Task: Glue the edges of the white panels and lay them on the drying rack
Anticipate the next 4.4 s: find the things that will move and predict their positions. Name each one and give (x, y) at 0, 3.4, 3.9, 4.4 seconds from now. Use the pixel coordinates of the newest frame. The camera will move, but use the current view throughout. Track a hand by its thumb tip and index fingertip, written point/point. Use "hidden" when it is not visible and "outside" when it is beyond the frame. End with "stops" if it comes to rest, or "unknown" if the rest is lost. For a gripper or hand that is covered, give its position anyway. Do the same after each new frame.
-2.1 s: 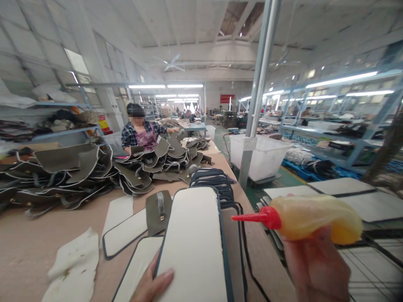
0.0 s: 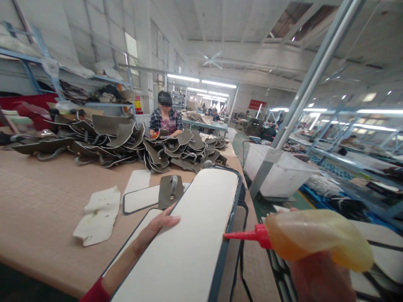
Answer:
glue squeeze bottle with red nozzle: (312, 237) hidden hidden (313, 210)
white panel with dark trim: (189, 237) (162, 216) (163, 208) (164, 214)
left hand: (181, 218)/(188, 199) (150, 203)/(160, 196) (147, 200)/(152, 192) (149, 200)/(153, 188)

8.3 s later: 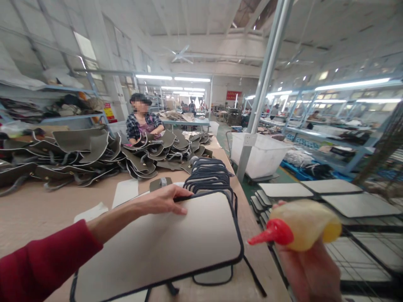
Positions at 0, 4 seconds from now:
glue squeeze bottle with red nozzle: (302, 225) (336, 234)
white panel with dark trim: (165, 243) (169, 260)
left hand: (188, 216)/(198, 207) (178, 225)/(192, 209)
right hand: (314, 222)/(299, 207) (328, 220)/(317, 196)

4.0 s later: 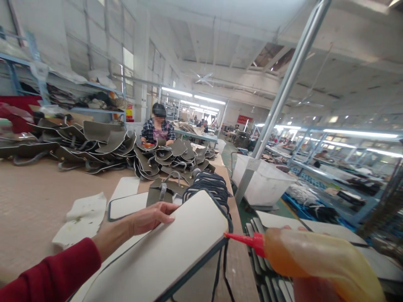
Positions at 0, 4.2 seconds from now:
glue squeeze bottle with red nozzle: (315, 258) (268, 214)
white panel with dark trim: (162, 254) (160, 232)
left hand: (177, 223)/(190, 213) (173, 192)/(171, 190)
right hand: (309, 243)/(304, 223) (270, 212)/(268, 199)

